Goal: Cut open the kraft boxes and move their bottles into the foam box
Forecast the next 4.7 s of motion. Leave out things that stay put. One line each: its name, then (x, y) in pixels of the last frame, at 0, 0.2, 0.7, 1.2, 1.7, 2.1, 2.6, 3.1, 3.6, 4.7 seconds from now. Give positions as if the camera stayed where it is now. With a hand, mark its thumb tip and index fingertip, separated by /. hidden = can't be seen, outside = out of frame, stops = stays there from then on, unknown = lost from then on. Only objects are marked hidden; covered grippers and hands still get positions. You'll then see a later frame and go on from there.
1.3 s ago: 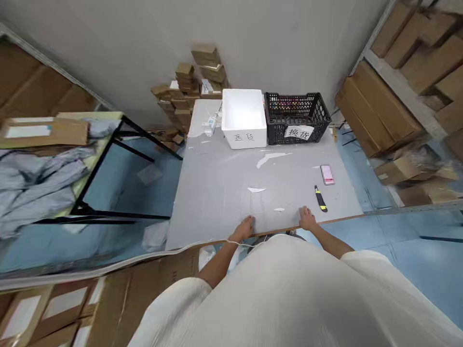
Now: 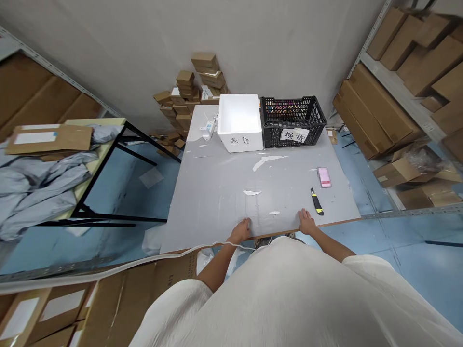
taped kraft box with white labels: (75, 338) (75, 338) (75, 338) (75, 338) (75, 338) (75, 338) (75, 338) (75, 338) (75, 338) (140, 323)
left hand: (247, 231)/(250, 220) (247, 230)/(250, 219) (248, 232)/(251, 221) (247, 234)/(252, 223) (248, 223)/(248, 215) (240, 235)/(235, 226) (212, 271)/(205, 262) (168, 330)/(159, 319) outside (143, 334)/(141, 332)
right hand: (300, 227)/(299, 211) (301, 228)/(299, 211) (301, 227)/(299, 212) (300, 226)/(301, 214) (290, 211)/(290, 200) (268, 207)/(264, 195) (231, 232)/(221, 222) (189, 274)/(176, 269) (137, 302)/(118, 304) (151, 301)/(149, 298)

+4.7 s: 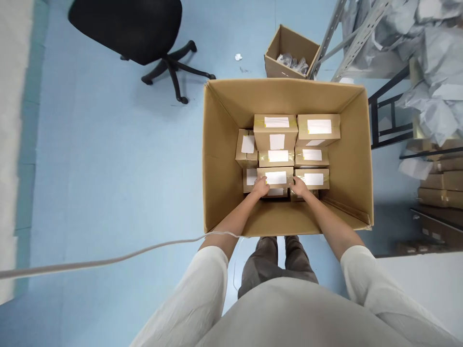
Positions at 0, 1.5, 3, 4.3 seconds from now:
taped kraft box with white labels: (276, 178) (319, 179) outside outside
left hand: (270, 185)/(269, 179) (287, 176)/(280, 155) outside outside
right hand: (289, 183)/(288, 176) (341, 184)/(338, 174) outside outside

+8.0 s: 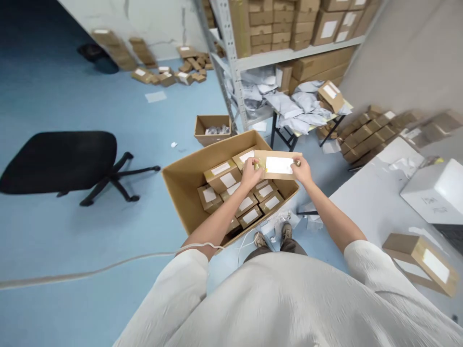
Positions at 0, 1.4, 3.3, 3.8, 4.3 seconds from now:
taped kraft box with white labels: (278, 165) (390, 210) hidden hidden hidden
left hand: (259, 170)/(258, 163) (333, 191)/(337, 185) (222, 199)/(218, 186) (224, 197)/(217, 189) (220, 195)/(210, 186)
right hand: (292, 165)/(291, 160) (354, 195)/(352, 188) (236, 181)/(234, 173) (238, 181)/(240, 173) (240, 181)/(241, 175)

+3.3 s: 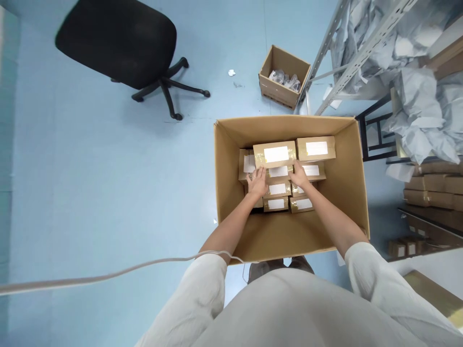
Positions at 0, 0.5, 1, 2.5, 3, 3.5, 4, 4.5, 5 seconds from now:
taped kraft box with white labels: (275, 155) (278, 163) (279, 168) (427, 290) (436, 303) (444, 318) (437, 312) (432, 286) (443, 292)
left hand: (266, 184)/(266, 165) (268, 183)/(264, 168) (266, 180)/(259, 164) (424, 304)/(435, 284) (436, 324)/(442, 303) (440, 325)/(446, 312) (441, 317)/(451, 309) (435, 318)/(445, 296) (444, 323)/(454, 306)
right hand: (289, 172)/(290, 159) (290, 172)/(295, 161) (293, 176)/(296, 167) (455, 333)/(454, 317) (451, 340)/(449, 326) (445, 340)/(448, 329) (440, 336)/(442, 324) (433, 316)/(441, 297) outside

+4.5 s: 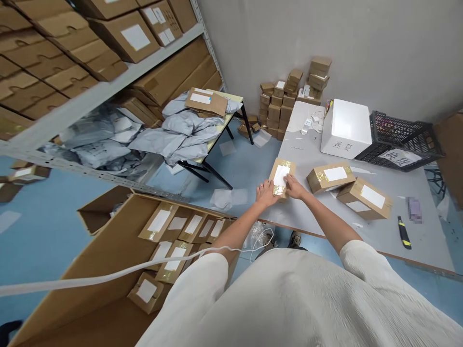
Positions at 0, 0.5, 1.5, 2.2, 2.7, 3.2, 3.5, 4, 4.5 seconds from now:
taped kraft box with white labels: (331, 177) (331, 177) (339, 174) (316, 178) (315, 178) (328, 179) (329, 182) (334, 185) (323, 182)
taped kraft box with white labels: (281, 177) (284, 174) (283, 173) (283, 173) (283, 172) (294, 174) (294, 174) (304, 180) (296, 177)
left hand: (280, 195)/(274, 181) (286, 191)/(282, 178) (325, 196)/(327, 181) (312, 201)/(317, 191) (291, 192)/(293, 180) (302, 196)/(309, 188) (304, 194)/(310, 190) (310, 199)/(313, 190) (298, 193)/(303, 185)
right hand: (288, 191)/(283, 179) (306, 191)/(302, 181) (333, 191)/(328, 180) (318, 192)/(313, 180) (307, 191)/(304, 180) (317, 185)/(324, 173) (330, 190)/(334, 178) (325, 202)/(329, 186) (313, 201)/(317, 184)

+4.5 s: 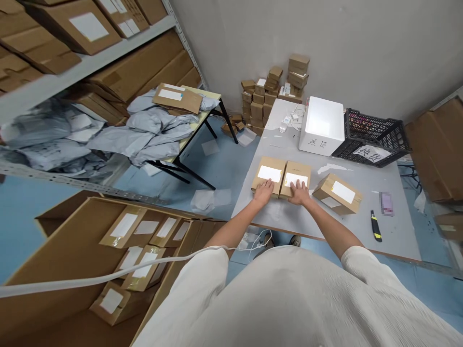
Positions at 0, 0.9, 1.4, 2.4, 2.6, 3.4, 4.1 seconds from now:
taped kraft box with white labels: (338, 195) (338, 195) (338, 190) (339, 188) (337, 192) (326, 192) (340, 198)
taped kraft box with white labels: (296, 180) (285, 177) stops
taped kraft box with white labels: (269, 176) (258, 170) stops
left hand: (269, 192)/(276, 184) (287, 191)/(294, 179) (324, 197)/(327, 186) (329, 196)/(328, 183) (327, 191)/(325, 181) (322, 201)/(321, 189) (336, 199)/(330, 184)
right hand: (286, 200)/(291, 182) (302, 193)/(302, 182) (340, 201)/(340, 188) (345, 198)/(342, 187) (347, 194)/(343, 187) (343, 191)/(343, 186) (357, 197)/(361, 187)

